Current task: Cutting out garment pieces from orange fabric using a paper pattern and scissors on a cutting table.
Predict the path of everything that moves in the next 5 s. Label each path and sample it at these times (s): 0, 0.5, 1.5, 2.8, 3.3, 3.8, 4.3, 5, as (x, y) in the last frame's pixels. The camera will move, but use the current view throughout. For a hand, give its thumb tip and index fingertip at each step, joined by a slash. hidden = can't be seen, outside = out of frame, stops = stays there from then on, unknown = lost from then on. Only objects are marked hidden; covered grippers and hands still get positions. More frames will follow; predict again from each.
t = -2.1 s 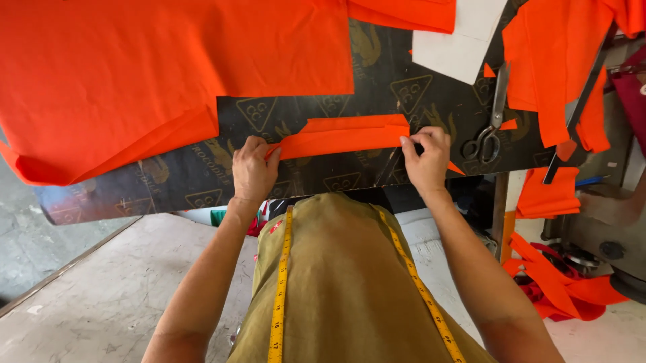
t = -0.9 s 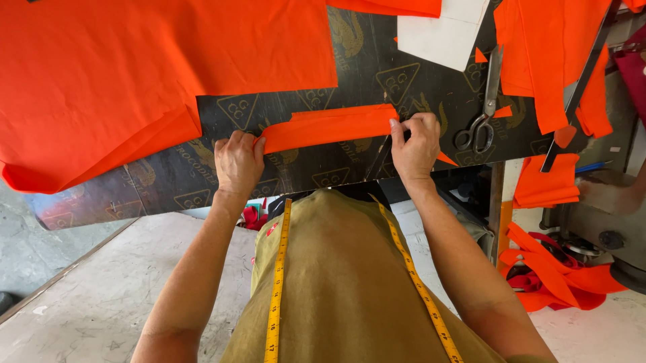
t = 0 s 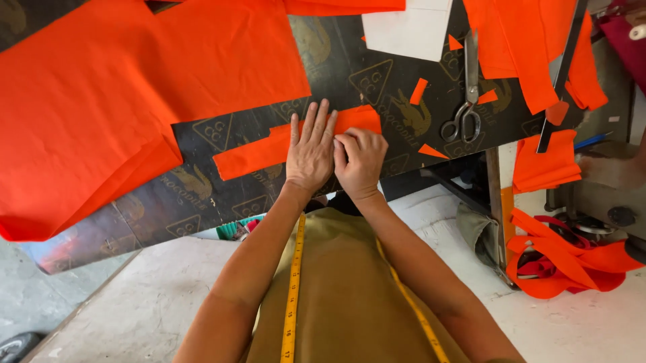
metal tailor's scissors: (469, 99) (469, 99) (474, 92) (403, 145) (401, 146) (391, 147) (386, 140) (356, 145)
left hand: (336, 137)/(337, 109) (336, 138)/(335, 109) (232, 168)/(219, 137) (357, 162)/(298, 156) stops
right hand: (338, 139)/(339, 139) (342, 144)/(338, 135) (463, 122)/(475, 106) (431, 169)/(443, 154) (425, 166)/(444, 150) (417, 169)/(437, 151) (410, 163)/(428, 146) (380, 167)/(398, 149)

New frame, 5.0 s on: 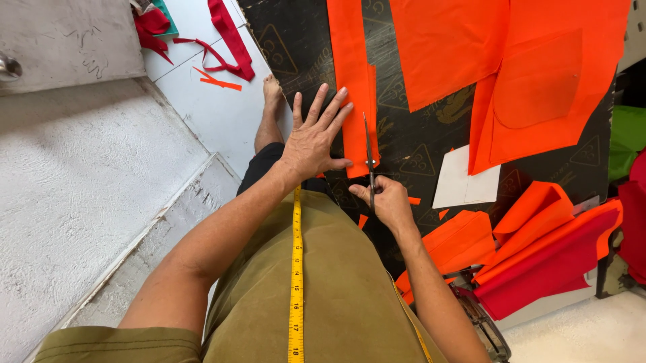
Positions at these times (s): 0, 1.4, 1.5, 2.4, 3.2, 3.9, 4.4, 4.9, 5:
folded orange fabric strip: (354, 86) (354, 86) (354, 86) (354, 86) (335, 112) (305, 117) (341, 2) (549, 77) (538, 68)
metal tailor's scissors: (369, 163) (366, 122) (366, 121) (388, 112) (395, 71) (384, 69) (336, 235) (321, 247) (329, 258)
thin orange fabric trimming: hidden (368, 96) (368, 96) (368, 96) (368, 96) (369, 111) (345, 215) (378, 241) (378, 241)
small orange fabric offcut: hidden hidden hidden hidden outside (350, 1) (340, 172) stops
left hand: (351, 166)/(353, 104) (346, 127)/(346, 74) (346, 127)/(345, 72) (340, 82)/(346, 20) (334, 87)/(357, 10) (312, 98)/(307, 86) outside (614, 72)/outside (502, 114)/(505, 99)
right hand: (350, 189)/(368, 199) (346, 149)/(365, 164) (346, 148)/(365, 164) (385, 140)/(400, 151) (398, 112)/(431, 105) (375, 112)/(387, 117) (312, 248)/(320, 270) (296, 243)/(291, 275) (313, 250)/(304, 279)

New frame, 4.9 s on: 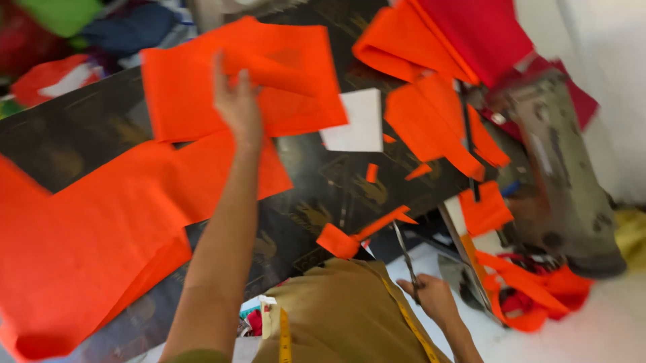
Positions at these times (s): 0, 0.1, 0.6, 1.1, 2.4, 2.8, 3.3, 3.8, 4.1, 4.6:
metal tailor's scissors: (407, 260) (419, 253) (446, 208) (399, 167) hidden hidden (391, 157) (372, 176) (212, 321) (131, 354)
large irregular orange fabric sheet: (106, 237) (106, 237) (106, 237) (152, 236) (163, 240) (191, 230) (213, 203) stops
left hand: (247, 79)/(224, 61) (287, 132)/(276, 129) (356, 179)/(355, 169) (315, 237)/(285, 219) (217, 258)/(190, 241) (220, 225)/(195, 214) (232, 231)/(207, 214) (123, 307)/(104, 300) (95, 322)/(80, 312) (93, 324)/(77, 308)
right hand: (400, 283)/(428, 294) (408, 269)/(434, 282) (436, 232)/(449, 243) (397, 196)/(410, 195) (319, 217)/(326, 211) (234, 235)/(232, 218) (395, 188)/(405, 173) (378, 183)/(380, 185) (223, 347)/(236, 346) outside

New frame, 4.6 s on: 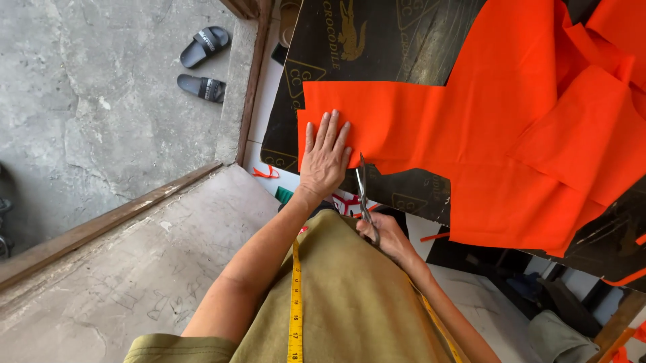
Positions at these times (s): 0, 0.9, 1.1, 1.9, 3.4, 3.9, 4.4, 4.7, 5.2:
metal tailor's scissors: (363, 200) (353, 173) (355, 161) (399, 167) outside outside outside outside outside
large irregular orange fabric sheet: (515, 136) (515, 136) (515, 136) (515, 136) (515, 136) (515, 136) (471, 110) (413, 96) (406, 96)
rectangular orange fabric piece: (331, 121) (331, 121) (331, 121) (324, 117) (627, 71) outside stops
left hand: (351, 147)/(350, 121) (346, 150)/(343, 122) (346, 151)/(343, 123) (358, 164)/(342, 124) outside outside (486, 177)/(470, 142) (444, 136)/(429, 108) (361, 134)/(336, 108)
right hand: (356, 222)/(360, 233) (342, 189)/(353, 208) (340, 178)/(353, 196) (380, 177)/(385, 198) (563, 277)/(554, 295) (612, 288)/(606, 300) (604, 244)/(604, 256) (589, 228)/(603, 227) (457, 145)/(479, 113)

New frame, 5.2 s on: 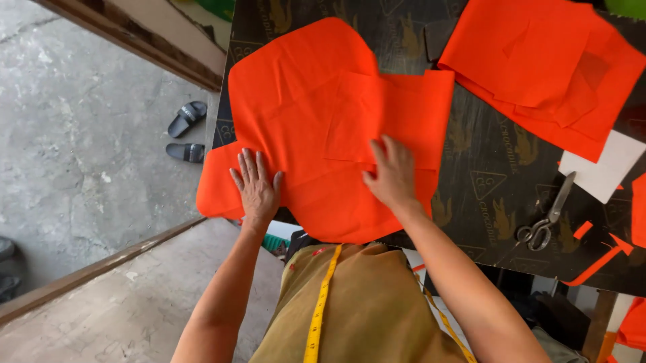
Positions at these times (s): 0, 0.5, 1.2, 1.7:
large irregular orange fabric sheet: (318, 136) (330, 140) (386, 136) (331, 142)
left hand: (283, 173)/(259, 154) (273, 163)/(252, 142) (304, 170)/(288, 149) (253, 126)/(226, 107)
right hand: (365, 170)/(371, 141) (498, 174)/(509, 167) (581, 170)/(590, 168) (535, 217)/(531, 205)

